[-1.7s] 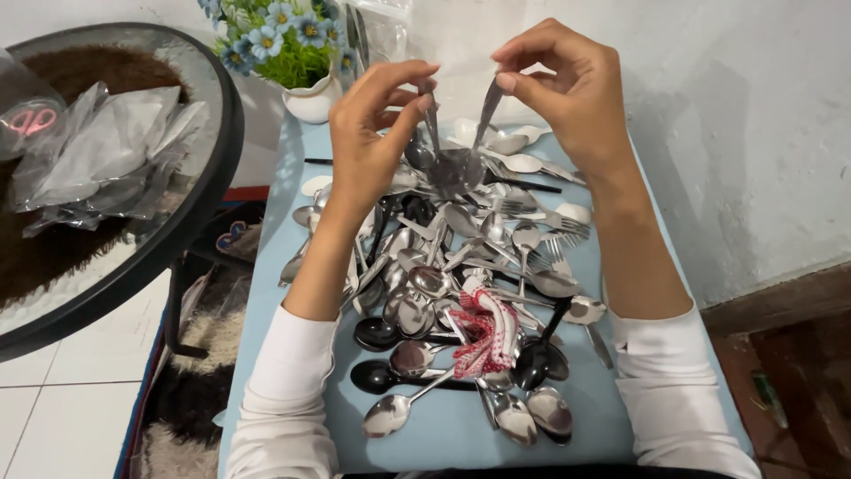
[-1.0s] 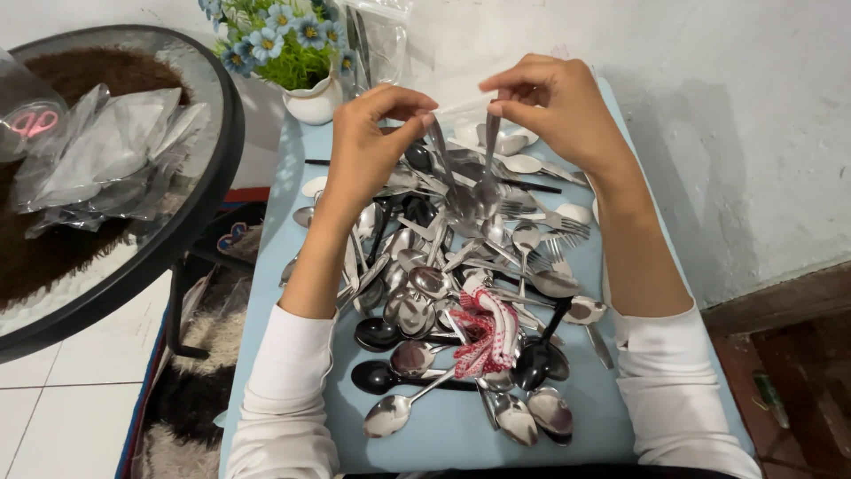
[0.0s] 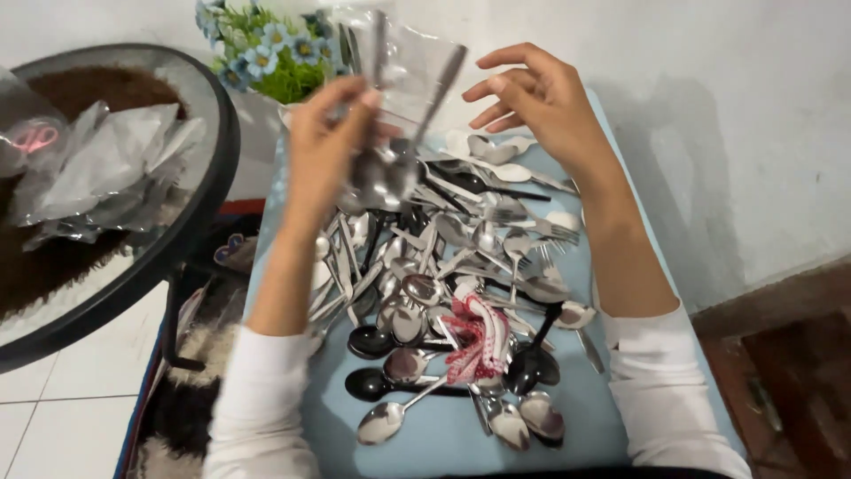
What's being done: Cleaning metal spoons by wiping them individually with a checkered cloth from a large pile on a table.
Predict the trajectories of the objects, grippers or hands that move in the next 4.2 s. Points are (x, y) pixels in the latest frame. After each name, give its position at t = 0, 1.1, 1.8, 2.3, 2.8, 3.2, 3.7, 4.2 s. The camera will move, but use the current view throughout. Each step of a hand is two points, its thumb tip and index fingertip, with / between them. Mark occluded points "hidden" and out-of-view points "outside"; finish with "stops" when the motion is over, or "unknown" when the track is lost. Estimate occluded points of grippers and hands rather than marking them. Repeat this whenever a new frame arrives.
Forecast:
clear plastic bag with metal spoons: (399, 113) (144, 159) stops
red and white checkered cloth: (477, 338) (477, 338) (457, 315) (415, 298) (412, 293) (425, 279) (434, 273) (440, 283)
metal spoon: hidden hidden hidden hidden (527, 235) (538, 190) (477, 272) (477, 282)
left hand: (376, 98)/(384, 89) (312, 213)/(311, 206) (427, 311)/(438, 284) (414, 300)/(409, 273) (388, 282)/(408, 273) (403, 260)/(418, 264) (429, 300)/(432, 257) (450, 322)/(446, 274)
right hand: (491, 80)/(478, 69) (430, 226)/(407, 218) (496, 277)/(481, 264) (504, 259)/(535, 272) (500, 260)/(504, 257) (533, 194)/(533, 191) (486, 289)/(475, 268) (484, 290)/(462, 280)

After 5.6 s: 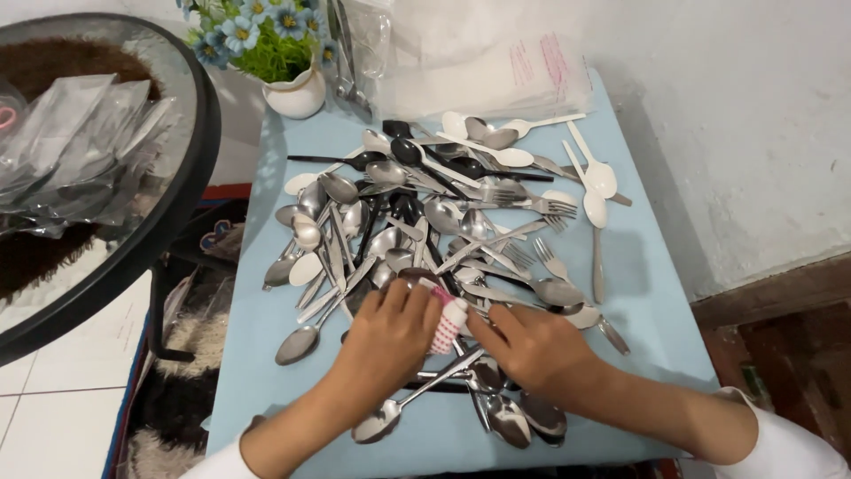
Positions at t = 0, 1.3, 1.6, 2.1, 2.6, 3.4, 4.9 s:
red and white checkered cloth: (445, 319) (397, 276) (401, 279) (398, 279) (445, 321) (473, 354) (434, 309)
metal spoon: (465, 311) (447, 292) (422, 288) (403, 277) (431, 274) (485, 321) (459, 298)
left hand: (415, 309)/(421, 317) (420, 284)/(413, 257) (424, 290)/(414, 266) (413, 283)/(409, 247) (462, 338)/(467, 316) (471, 369)/(470, 355) (415, 305)/(426, 285)
right hand: (496, 322)/(473, 314) (472, 313)/(465, 323) (473, 307)/(474, 339) (472, 330)/(466, 344) (466, 350)/(461, 271) (473, 331)/(455, 312) (503, 315)/(489, 310)

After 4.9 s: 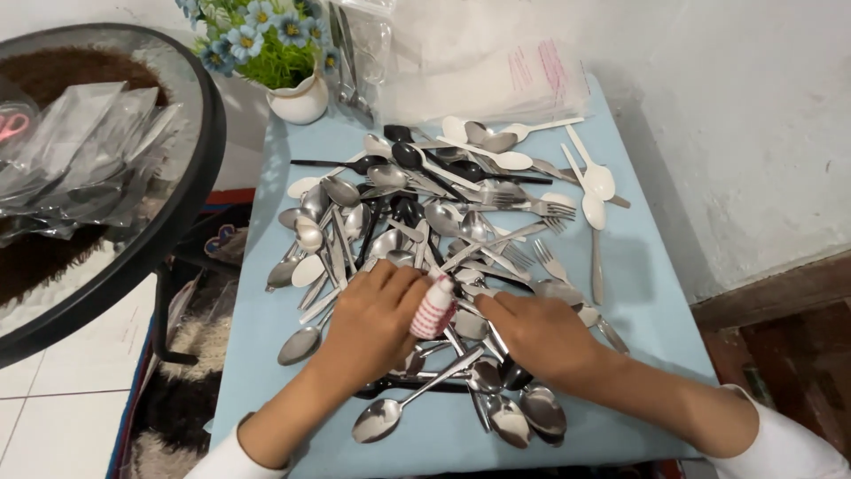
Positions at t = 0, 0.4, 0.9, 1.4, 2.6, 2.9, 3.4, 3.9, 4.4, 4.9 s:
red and white checkered cloth: (433, 309) (462, 331) (434, 316) (425, 310) (416, 304) (427, 316) (456, 345) (477, 370) (443, 305) (424, 310)
metal spoon: (459, 299) (475, 317) (466, 301) (468, 307) (432, 308) (426, 305) (427, 295) (484, 315) (519, 264) (467, 306)
left hand: (415, 305)/(426, 285) (438, 303)/(441, 308) (452, 316)/(436, 284) (437, 327)/(437, 333) (431, 309)/(433, 293) (439, 316)/(438, 286) (464, 358)/(468, 344) (475, 374)/(468, 376) (460, 332)/(462, 303) (426, 321)/(425, 312)
right hand: (503, 316)/(489, 311) (506, 333)/(497, 340) (503, 318)/(486, 316) (476, 336)/(475, 356) (465, 364)/(457, 360) (478, 401)/(454, 304) (474, 369)/(440, 291) (481, 331)/(445, 328) (561, 250)/(517, 254) (482, 316)/(473, 314)

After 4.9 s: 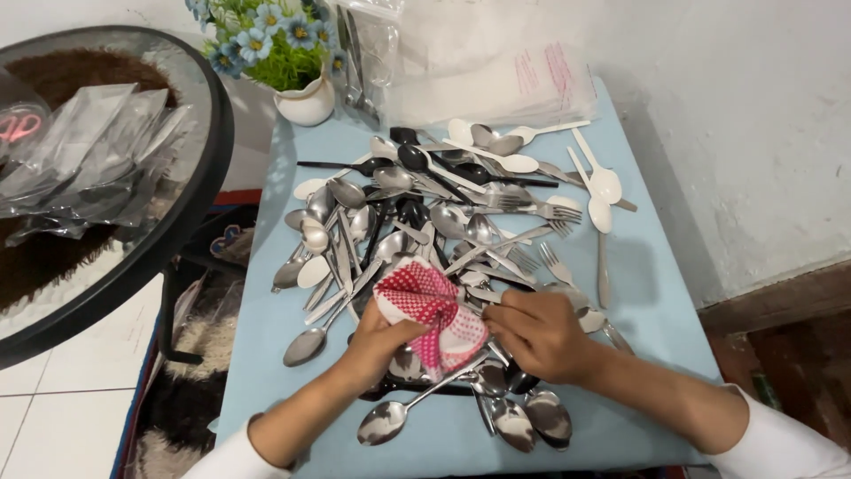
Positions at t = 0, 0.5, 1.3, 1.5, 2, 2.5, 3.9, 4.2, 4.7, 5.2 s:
red and white checkered cloth: (429, 313) (442, 415) (426, 299) (425, 300) (389, 282) (404, 296) (462, 338) (475, 356) (475, 352) (436, 295)
metal spoon: (473, 309) (486, 383) (475, 303) (474, 305) (453, 299) (455, 309) (465, 288) (485, 301) (489, 301) (488, 279)
left hand: (432, 323)/(431, 314) (454, 424)/(458, 424) (438, 310)/(444, 300) (435, 314)/(443, 303) (402, 293)/(397, 278) (422, 315)/(421, 301) (477, 364)/(480, 337) (482, 370)/(483, 350) (478, 368)/(481, 347) (453, 318)/(452, 290)
right hand: (488, 319)/(479, 317) (486, 394)/(491, 395) (482, 314)/(501, 322) (482, 315)/(496, 329) (487, 299)/(485, 309) (472, 323)/(468, 344) (497, 336)/(460, 286) (486, 318)/(466, 303) (482, 316)/(461, 298) (507, 270)/(479, 269)

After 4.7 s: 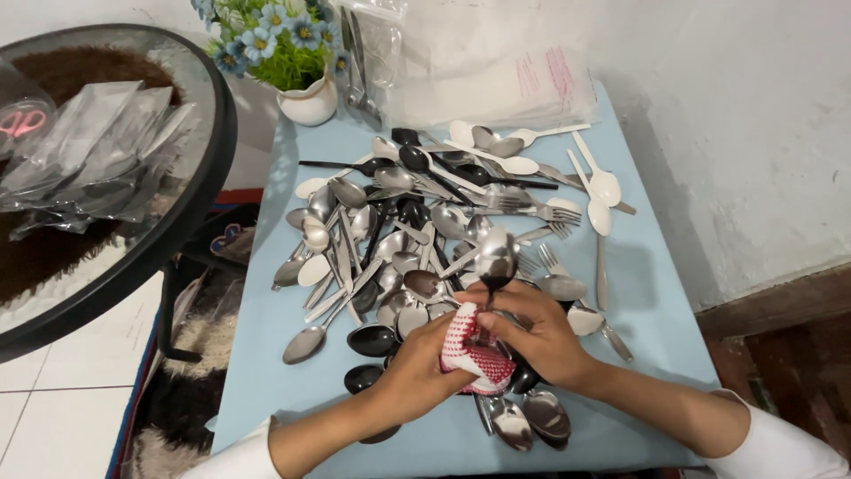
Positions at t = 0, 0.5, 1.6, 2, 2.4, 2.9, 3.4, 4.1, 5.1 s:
red and white checkered cloth: (475, 350) (437, 292) (457, 298) (460, 300) (458, 279) (442, 287) (454, 293) (446, 292) (427, 299)
metal spoon: (489, 299) (489, 277) (498, 284) (512, 275) (517, 251) (509, 270) (479, 314) (465, 300) (466, 307)
left hand: (478, 366)/(481, 345) (453, 316)/(452, 288) (471, 351)/(440, 262) (484, 357)/(430, 253) (438, 310)/(438, 262) (404, 275)/(439, 259) (423, 291)/(444, 273) (427, 313)/(450, 258) (431, 306)/(432, 276)
right hand: (482, 314)/(462, 296) (508, 268)/(480, 267) (490, 295)/(501, 299) (504, 288)/(505, 288) (503, 277)/(505, 273) (469, 298)/(486, 300) (483, 330)/(452, 313) (479, 315)/(482, 315) (478, 321)/(482, 333)

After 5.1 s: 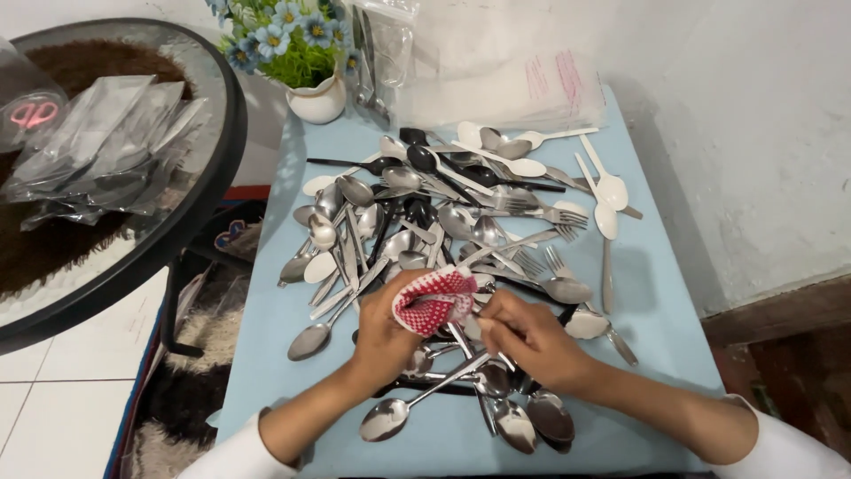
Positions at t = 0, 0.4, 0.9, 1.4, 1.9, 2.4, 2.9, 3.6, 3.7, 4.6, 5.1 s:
red and white checkered cloth: (433, 299) (456, 314) (442, 301) (441, 299) (408, 275) (416, 290) (452, 324) (467, 328) (471, 330) (515, 255) (483, 269)
metal spoon: (472, 309) (483, 309) (479, 308) (469, 300) (436, 279) (417, 280) (419, 281) (440, 286) (436, 293) (445, 294) (440, 287)
left hand: (438, 307)/(440, 277) (451, 309)/(460, 299) (438, 297)/(453, 277) (455, 306)/(452, 283) (428, 266)/(421, 255) (437, 286)/(430, 268) (467, 334)/(464, 309) (479, 346)/(480, 300) (475, 349)/(477, 303) (436, 318)/(451, 345) (430, 305)/(445, 323)
right hand: (484, 323)/(488, 335) (516, 330)/(505, 331) (499, 316)/(500, 324) (481, 325)/(486, 334) (489, 302)/(480, 330) (483, 333)/(463, 339) (473, 328)/(456, 302) (473, 316)/(475, 306) (477, 319)/(481, 310) (551, 240)/(554, 243) (537, 258)/(507, 259)

